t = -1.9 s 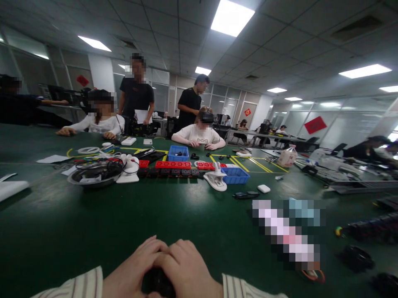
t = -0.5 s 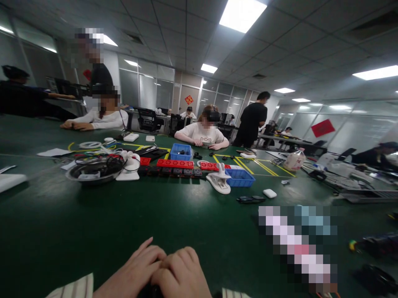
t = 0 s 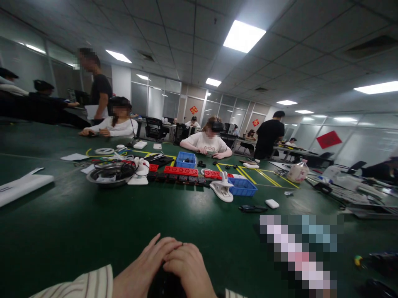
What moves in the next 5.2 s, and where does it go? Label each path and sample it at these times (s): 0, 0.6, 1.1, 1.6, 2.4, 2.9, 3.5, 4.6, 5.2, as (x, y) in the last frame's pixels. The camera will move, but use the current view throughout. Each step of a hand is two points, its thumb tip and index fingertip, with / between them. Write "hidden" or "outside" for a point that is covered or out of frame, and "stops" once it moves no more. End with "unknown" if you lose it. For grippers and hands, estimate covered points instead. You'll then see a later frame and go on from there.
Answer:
round black plastic part: (165, 285) (161, 284) (164, 293) (156, 290) (163, 295) (167, 293) (156, 297) outside outside
left hand: outside/(182, 248) outside/(177, 282) outside/(181, 263) outside/(182, 283) outside/(177, 288) outside/(183, 264) outside/(176, 296) outside/(183, 267) outside/(183, 296)
right hand: (157, 280)/(154, 267) (162, 279)/(164, 273) outside/(162, 264) outside outside/(160, 276) outside/(166, 266) outside outside/(151, 291) outside/(153, 296)

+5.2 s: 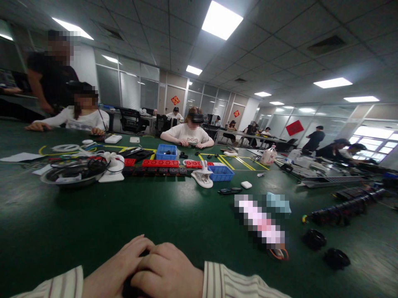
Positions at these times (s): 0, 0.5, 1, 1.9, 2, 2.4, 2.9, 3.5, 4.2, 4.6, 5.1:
round black plastic part: (132, 288) (142, 282) (130, 286) (128, 284) (127, 289) (144, 277) (141, 287) (129, 281) (143, 278) (142, 284) (143, 280)
left hand: outside/(162, 276) outside/(162, 256) outside/(161, 276) outside/(160, 271) outside/(164, 262) (150, 292)/(152, 272) outside/(159, 260) outside/(151, 286) (142, 294)/(151, 266) outside/(161, 273) outside/(148, 270)
right hand: outside/(131, 283) outside/(135, 262) outside/(130, 297) outside/(127, 292) outside/(123, 290) outside/(149, 262) outside/(126, 275) outside/(130, 287) outside/(147, 261) outside/(126, 284) outside/(141, 262)

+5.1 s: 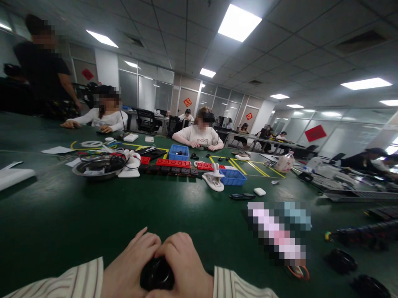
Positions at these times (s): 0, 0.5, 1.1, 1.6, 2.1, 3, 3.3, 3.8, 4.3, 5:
round black plastic part: (157, 276) (152, 283) (152, 285) (152, 285) (154, 284) (154, 281) (146, 284) (157, 275) (156, 277) (158, 274)
left hand: outside/(161, 267) outside/(177, 258) outside/(168, 278) outside/(174, 259) outside/(167, 276) outside/(167, 264) outside/(173, 271) outside/(172, 243) (151, 296)/(166, 270) outside/(167, 258)
right hand: outside/(156, 258) (145, 297)/(138, 277) outside/(147, 271) outside/(142, 269) outside/(149, 269) outside/(154, 260) outside/(143, 288) (154, 291)/(156, 241) (143, 291)/(152, 266) (157, 278)/(160, 255)

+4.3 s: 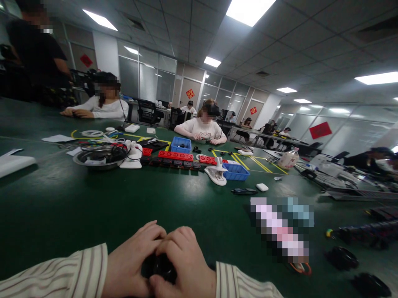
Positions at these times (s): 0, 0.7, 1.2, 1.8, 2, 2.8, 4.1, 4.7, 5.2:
round black plastic part: (159, 268) (162, 266) (152, 271) (160, 270) (155, 275) (161, 268) (158, 275) (161, 268) (164, 265)
left hand: (154, 285)/(169, 262) outside/(171, 249) (156, 284)/(169, 263) (160, 294)/(166, 263) (156, 285)/(169, 269) (154, 284)/(169, 263) (162, 291)/(177, 258) (161, 283)/(173, 264) outside/(175, 245)
right hand: (146, 283)/(156, 258) (162, 273)/(164, 248) (153, 286)/(152, 286) (143, 289)/(159, 256) (149, 292)/(149, 276) (141, 287)/(163, 256) (151, 286)/(150, 268) (155, 289)/(162, 253) (148, 293)/(162, 242)

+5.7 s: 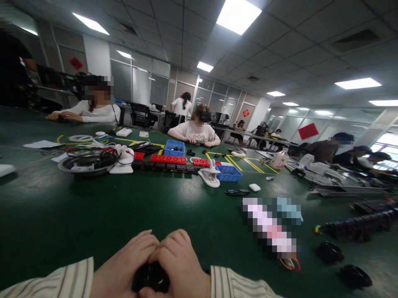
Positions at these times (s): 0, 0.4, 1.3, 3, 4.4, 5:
left hand: (150, 297)/(159, 275) outside/(172, 252) outside/(173, 255) outside/(165, 269) (149, 287)/(151, 278) outside/(161, 267)
right hand: outside/(151, 265) outside/(137, 270) outside/(142, 259) outside/(135, 276) (142, 297)/(144, 275) outside/(157, 256)

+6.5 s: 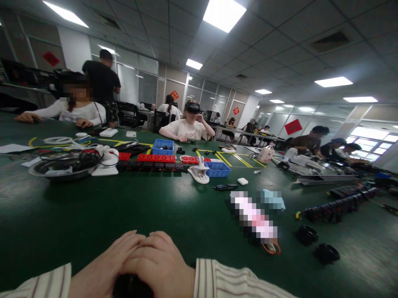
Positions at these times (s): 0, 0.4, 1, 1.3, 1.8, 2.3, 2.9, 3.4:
round black plastic part: (132, 287) (131, 282) (138, 281) (135, 281) (133, 287) (131, 285) (136, 282) (122, 287)
left hand: outside/(155, 253) outside/(146, 271) outside/(154, 254) outside/(149, 270) outside/(155, 253) outside/(148, 281) outside/(151, 265) outside/(152, 271)
right hand: outside/(118, 274) outside/(132, 263) outside/(135, 257) outside/(140, 261) outside/(120, 271) outside/(127, 274) outside/(137, 259) outside/(116, 293)

